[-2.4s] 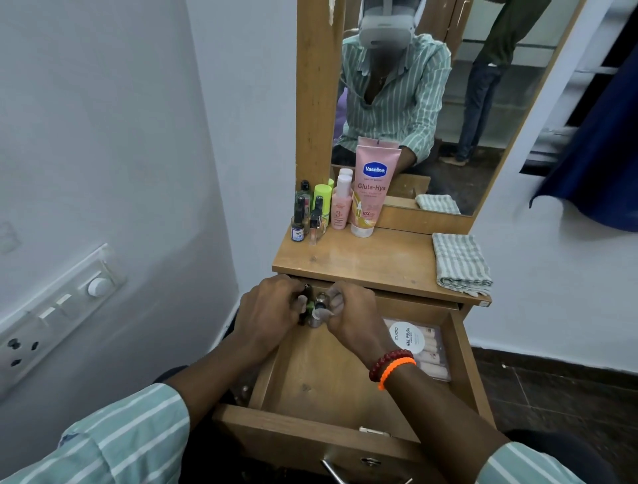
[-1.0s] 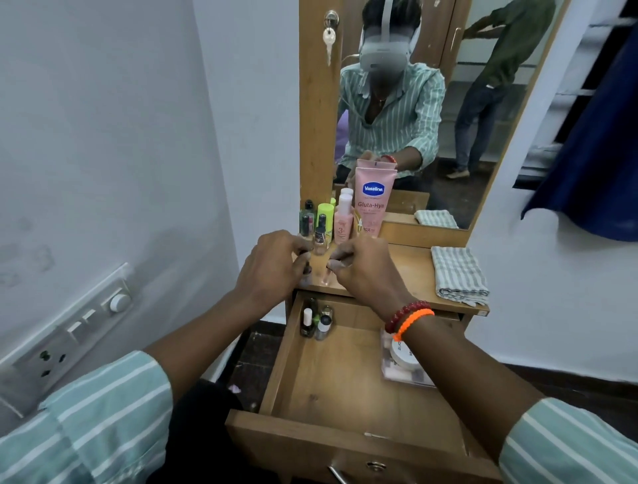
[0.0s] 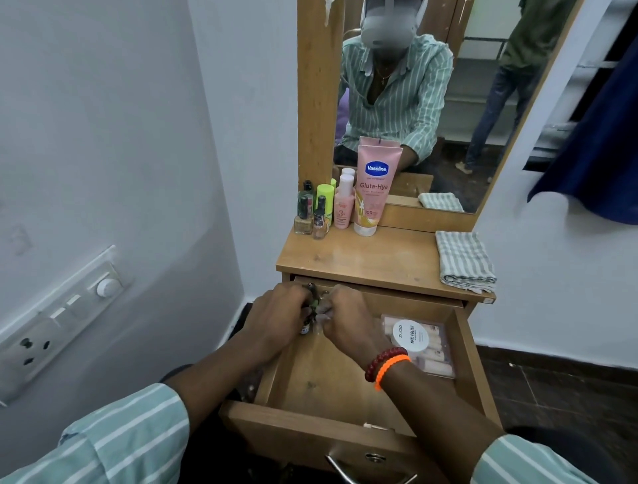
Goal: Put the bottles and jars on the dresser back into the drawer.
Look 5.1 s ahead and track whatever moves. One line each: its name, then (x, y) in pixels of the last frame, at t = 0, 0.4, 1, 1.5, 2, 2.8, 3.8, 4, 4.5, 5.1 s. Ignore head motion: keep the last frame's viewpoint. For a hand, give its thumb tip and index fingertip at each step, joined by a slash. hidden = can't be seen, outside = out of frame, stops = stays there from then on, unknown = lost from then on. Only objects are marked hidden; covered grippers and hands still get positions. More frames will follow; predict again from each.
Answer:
yellow nail polish bottle: hidden hidden hidden hidden (321, 219) (321, 219) (321, 219) (321, 219) (319, 211) (322, 236)
red lip balm tube: hidden hidden hidden (308, 210) (308, 210) (308, 210) (308, 210) (308, 210) (307, 218) (306, 227)
square beige nail polish bottle: (302, 221) (302, 221) (303, 221) (305, 221) (308, 282) (305, 328) stops
clear nail polish with black cap: (319, 225) (319, 225) (319, 225) (319, 225) (330, 278) (324, 332) stops
left hand: (307, 304)/(308, 310) (307, 306)/(307, 308) (308, 216)/(303, 194) (308, 207)/(300, 202) (314, 258)/(307, 237) (313, 308)/(313, 303) (314, 302)/(307, 296) (307, 249)/(301, 235) (308, 214)/(307, 191) (310, 218)/(308, 207)
right hand: (336, 316)/(334, 328) (328, 307)/(333, 320) (328, 228)/(325, 200) (317, 219)/(321, 216) (326, 264)/(331, 255) (323, 327)/(325, 324) (325, 296)/(328, 300) (329, 256)/(330, 248) (321, 211)/(321, 190) (323, 214)/(325, 202)

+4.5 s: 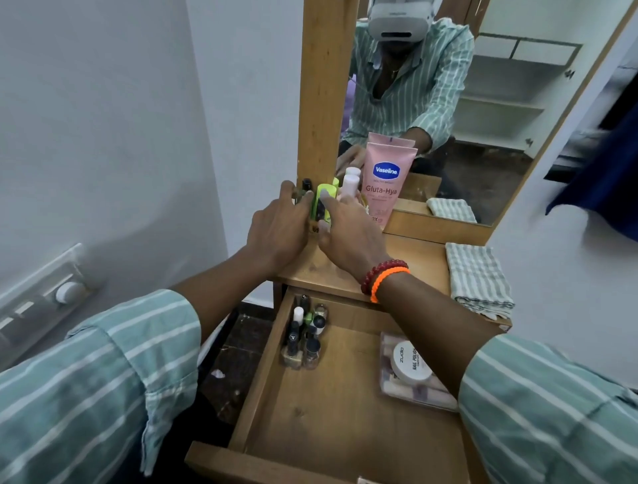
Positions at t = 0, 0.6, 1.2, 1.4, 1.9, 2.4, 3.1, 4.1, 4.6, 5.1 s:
lime green bottle: (325, 199) (325, 199) (325, 199) (325, 199) (325, 199) (325, 199) (322, 206) (327, 247) (340, 347) (312, 402)
green glass bottle: (305, 193) (305, 193) (305, 193) (305, 193) (305, 193) (305, 193) (309, 203) (299, 232) (294, 373) (283, 400)
yellow nail polish bottle: (319, 216) (320, 244) (323, 348) (317, 366) (305, 377) (308, 371) (308, 371) (308, 371) (308, 371) hidden
red lip balm tube: (305, 226) (303, 235) (300, 369) (293, 377) (283, 374) (284, 360) stops
left hand: (306, 218)/(307, 191) (308, 224)/(306, 212) (310, 343)/(322, 324) (304, 361)/(310, 339) (293, 366)/(300, 341) (291, 352)/(292, 330) (315, 195)/(308, 180) (295, 227)/(294, 216) (299, 360)/(303, 337) (277, 384)/(286, 365)
right hand: (321, 216)/(322, 191) (323, 220)/(326, 206) (331, 323)/(328, 326) (325, 348)/(322, 348) (306, 361)/(306, 358) (315, 342)/(325, 348) (329, 220)/(332, 170) (320, 241)/(331, 228) (330, 334)/(344, 320) (302, 392)/(312, 366)

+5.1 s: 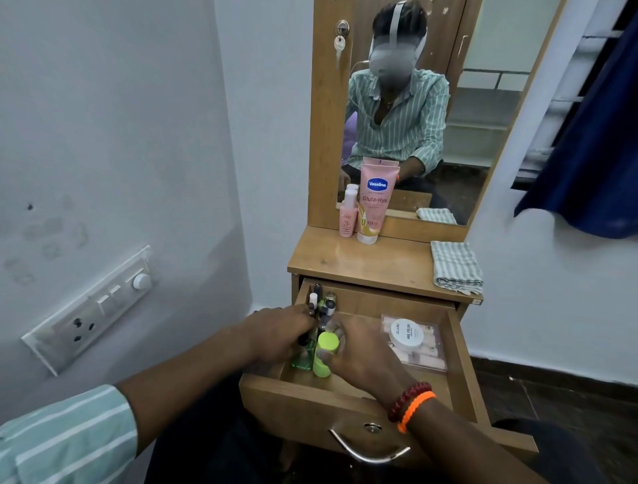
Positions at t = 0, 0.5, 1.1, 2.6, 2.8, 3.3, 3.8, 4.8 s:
pink Vaseline tube: (375, 201) (375, 201) (375, 201) (396, 267) (392, 314) (398, 378) (393, 391) (397, 375)
left hand: (298, 346)/(305, 333) (298, 346)/(309, 333) (348, 280)/(337, 265) (362, 295)/(348, 276) (356, 327)/(348, 308) (364, 374)/(366, 345) (360, 384)/(362, 356) (353, 232)/(332, 219)
right hand: (318, 349)/(325, 331) (312, 353)/(322, 328) (365, 269)/(372, 258) (430, 253)/(415, 233) (422, 337)/(407, 296) (408, 407)/(405, 369) (407, 409)/(399, 372) (376, 222)/(378, 203)

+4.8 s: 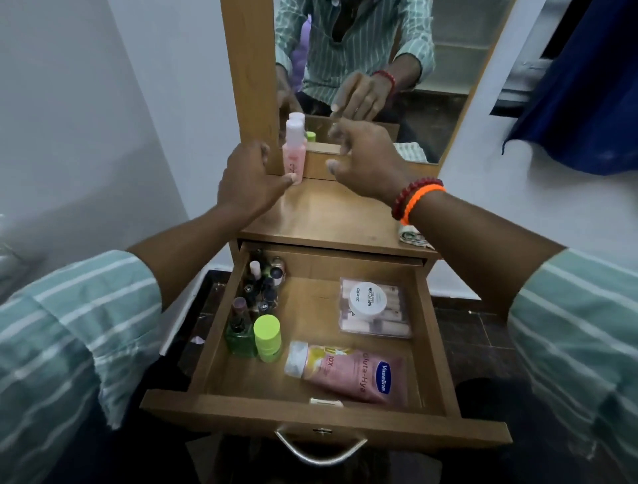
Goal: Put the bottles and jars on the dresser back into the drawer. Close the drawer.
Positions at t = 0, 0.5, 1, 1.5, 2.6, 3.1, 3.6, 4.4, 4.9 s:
wooden drawer: (325, 347) (325, 347) (325, 347) (325, 347) (325, 347) (325, 347) (328, 313) (331, 269) (331, 265)
small pink bottle with white cap: (294, 155) (295, 153) (314, 192) (323, 285) (321, 321) (321, 321) (321, 321) hidden hidden
left hand: (300, 177)/(273, 160) (306, 166)/(291, 163) (323, 210)/(299, 211) (328, 299)/(311, 292) (319, 339)/(317, 337) (312, 416)/(314, 392) (315, 344)/(322, 290) (314, 249)/(322, 236) (315, 252)/(323, 232)
right hand: (328, 162)/(331, 136) (297, 142)/(296, 122) (320, 189)/(325, 149) (319, 274)/(337, 276) (332, 319)/(342, 323) (356, 460)/(342, 422) (350, 356)/(352, 313) (351, 259)/(360, 240) (353, 249)/(360, 236)

